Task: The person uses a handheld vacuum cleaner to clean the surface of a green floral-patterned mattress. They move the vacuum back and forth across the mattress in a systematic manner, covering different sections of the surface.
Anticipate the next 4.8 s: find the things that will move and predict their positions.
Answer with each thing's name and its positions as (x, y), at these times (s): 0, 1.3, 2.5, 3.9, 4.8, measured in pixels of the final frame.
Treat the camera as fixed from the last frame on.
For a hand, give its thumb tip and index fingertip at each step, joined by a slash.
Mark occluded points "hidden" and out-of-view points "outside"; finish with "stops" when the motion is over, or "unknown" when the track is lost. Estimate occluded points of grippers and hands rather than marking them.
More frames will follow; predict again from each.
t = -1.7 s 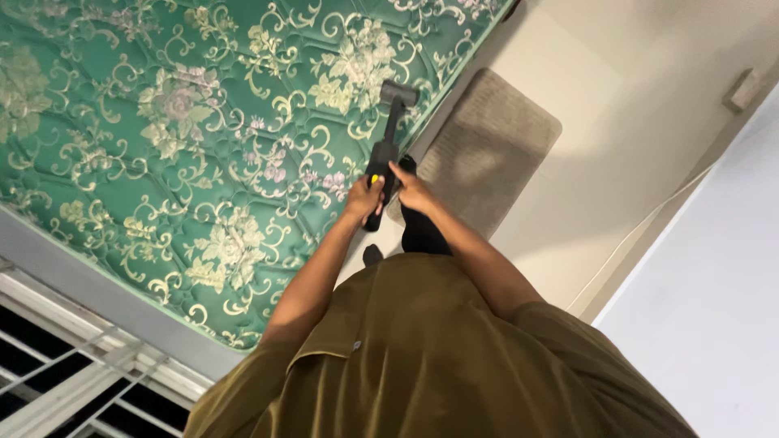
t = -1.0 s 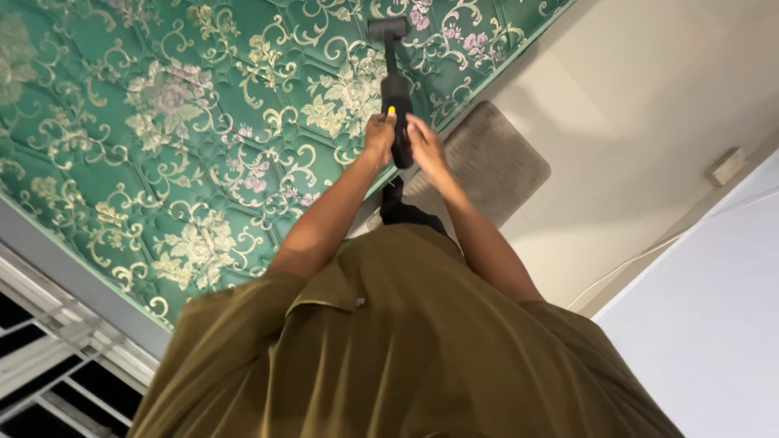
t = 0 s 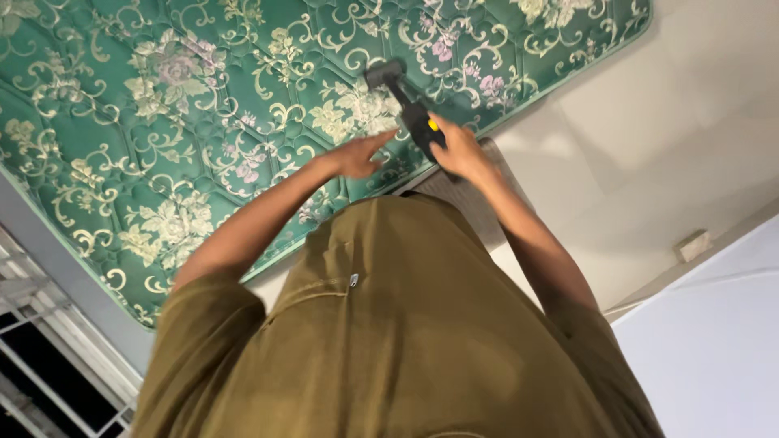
black handheld vacuum cleaner: (416, 118) (370, 76) (348, 70) (374, 112) (334, 133)
left hand: (378, 166)/(395, 126) (364, 126)/(373, 84) (343, 129)/(350, 85) (373, 164)/(377, 120) (332, 173)/(342, 135)
right hand: (434, 147)/(434, 114) (387, 109)/(379, 77) (362, 106)/(349, 69) (380, 132)/(376, 108) (330, 164)/(336, 147)

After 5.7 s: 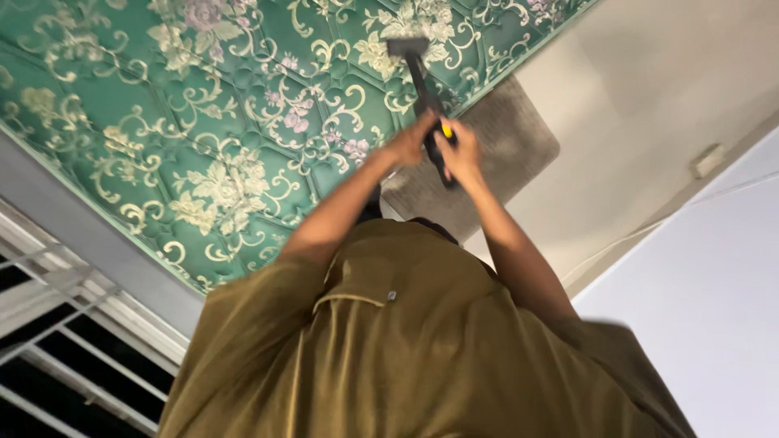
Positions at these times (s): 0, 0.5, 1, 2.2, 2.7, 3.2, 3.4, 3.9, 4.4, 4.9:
black handheld vacuum cleaner: (430, 109) (444, 97) (459, 114) (481, 7) outside outside outside outside outside outside
left hand: (418, 151)/(436, 111) (429, 138)/(439, 103) (440, 159)/(450, 121) (466, 66)/(467, 20) (461, 46)/(467, 3) (467, 28)/outside outside outside outside outside
right hand: (437, 135)/(440, 118) (445, 129)/(452, 112) (455, 144)/(463, 129) (484, 30)/(488, 17) outside outside outside outside outside outside

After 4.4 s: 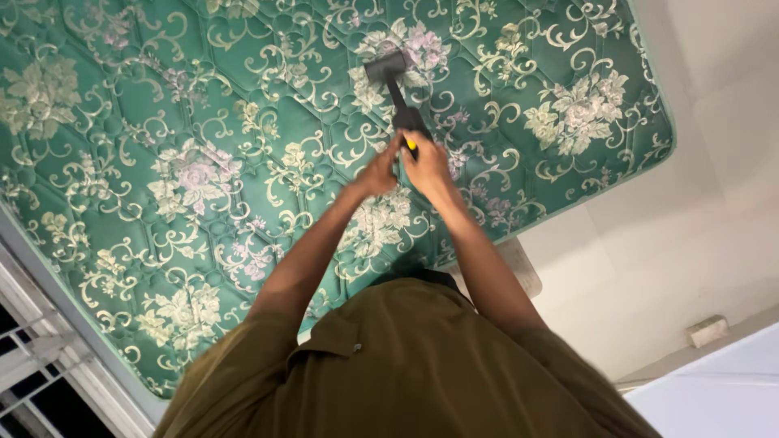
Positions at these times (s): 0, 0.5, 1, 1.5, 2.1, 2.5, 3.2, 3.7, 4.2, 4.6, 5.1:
black handheld vacuum cleaner: (408, 122) (413, 160) (418, 161) (423, 199) (421, 269) (413, 320) (437, 303) (468, 270) (494, 246) (497, 153) (504, 176)
left hand: (392, 178)/(398, 131) (391, 215)/(407, 170) (397, 197)/(414, 159) (399, 234)/(415, 196) (399, 298)/(416, 263) (396, 347)/(411, 317) (417, 328)/(432, 294) (442, 302)/(458, 266) (466, 282)/(483, 248) (469, 198)/(476, 159) (479, 222)/(494, 180)
right hand: (403, 150)/(405, 132) (415, 191)/(417, 174) (411, 188)/(414, 174) (412, 233)/(418, 222) (411, 302)/(417, 294) (405, 348)/(414, 338) (426, 327)/(434, 322) (465, 304)/(470, 295) (494, 282)/(499, 268) (500, 185)/(506, 173) (507, 208)/(511, 194)

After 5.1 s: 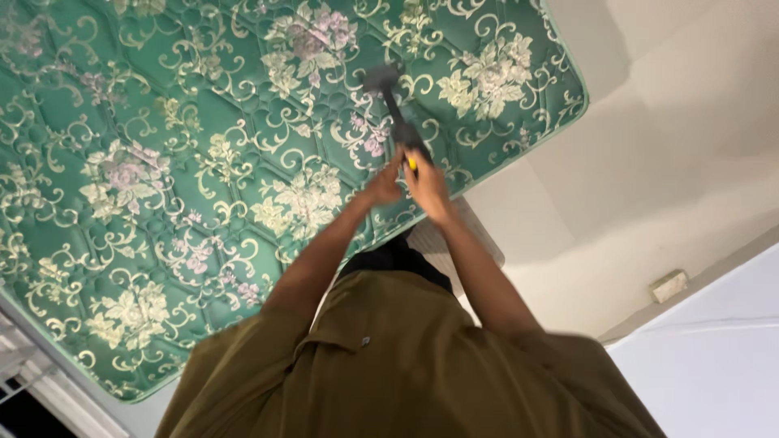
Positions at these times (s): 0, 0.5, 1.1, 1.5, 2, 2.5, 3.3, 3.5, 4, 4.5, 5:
black handheld vacuum cleaner: (405, 136) (408, 139) (446, 91) (384, 26) (405, 66) (472, 134) (472, 187) (471, 192) (436, 207) (412, 202) (410, 189)
left hand: (397, 186)/(403, 143) (406, 201)/(410, 155) (456, 147)/(446, 103) (409, 73)/(384, 45) (437, 107)/(408, 76) (509, 170)/(480, 143) (496, 204)/(465, 184) (493, 208)/(463, 188) (465, 215)/(430, 202) (447, 209)/(411, 195) (454, 204)/(415, 185)
right hand: (404, 164)/(406, 151) (414, 166)/(416, 153) (469, 108)/(464, 96) (409, 40)/(401, 28) (433, 76)/(426, 66) (510, 150)/(501, 140) (504, 205)/(497, 195) (508, 211)/(499, 200) (469, 216)/(459, 206) (439, 209)/(428, 201) (435, 199)/(423, 190)

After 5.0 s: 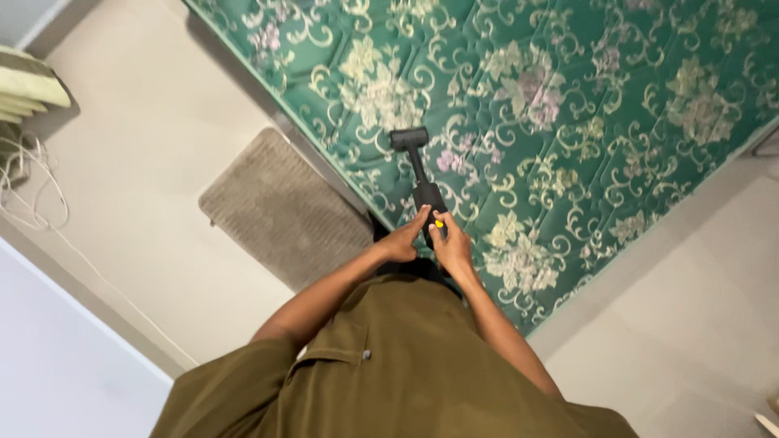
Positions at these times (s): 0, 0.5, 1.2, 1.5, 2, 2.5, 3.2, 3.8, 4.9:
black handheld vacuum cleaner: (427, 197) (441, 158) (459, 115) (470, 39) (499, 23) (508, 96) (535, 112) (518, 174) (510, 228)
left hand: (412, 245)/(427, 203) (421, 215)/(434, 169) (432, 179)/(446, 131) (443, 101)/(457, 57) (475, 90)/(482, 38) (468, 155)/(493, 112) (494, 164)/(519, 118) (471, 215)/(503, 184) (477, 258)/(506, 228)
right hand: (430, 221)/(435, 209) (438, 187)/(444, 174) (455, 141)/(460, 130) (470, 59)/(478, 48) (491, 47)/(501, 34) (503, 121)/(509, 112) (525, 131)/(535, 126) (512, 198)/(521, 193) (507, 249)/(513, 245)

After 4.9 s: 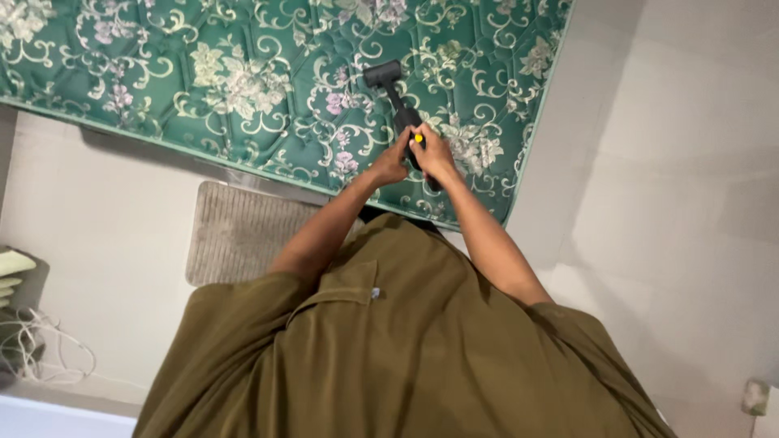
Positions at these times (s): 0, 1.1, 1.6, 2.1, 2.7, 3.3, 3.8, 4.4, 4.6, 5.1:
black handheld vacuum cleaner: (408, 120) (432, 148) (439, 151) (442, 123) (444, 57) (455, 2) outside (476, 8) (473, 80) (472, 99)
left hand: (404, 168)/(409, 125) (437, 197)/(430, 152) (432, 196)/(438, 154) (423, 177)/(439, 135) (419, 123)/(436, 76) (427, 77)/(444, 28) (432, 65)/(453, 21) (446, 68)/(463, 23) (438, 134)/(461, 94) (437, 149)/(458, 111)
right hand: (412, 140)/(417, 133) (434, 172)/(438, 164) (440, 170)/(445, 163) (447, 143)/(451, 136) (446, 77)/(450, 65) (455, 17)/(460, 9) (466, 14)/(473, 2) (476, 16)/(482, 11) (470, 102)/(476, 95) (470, 114)/(478, 105)

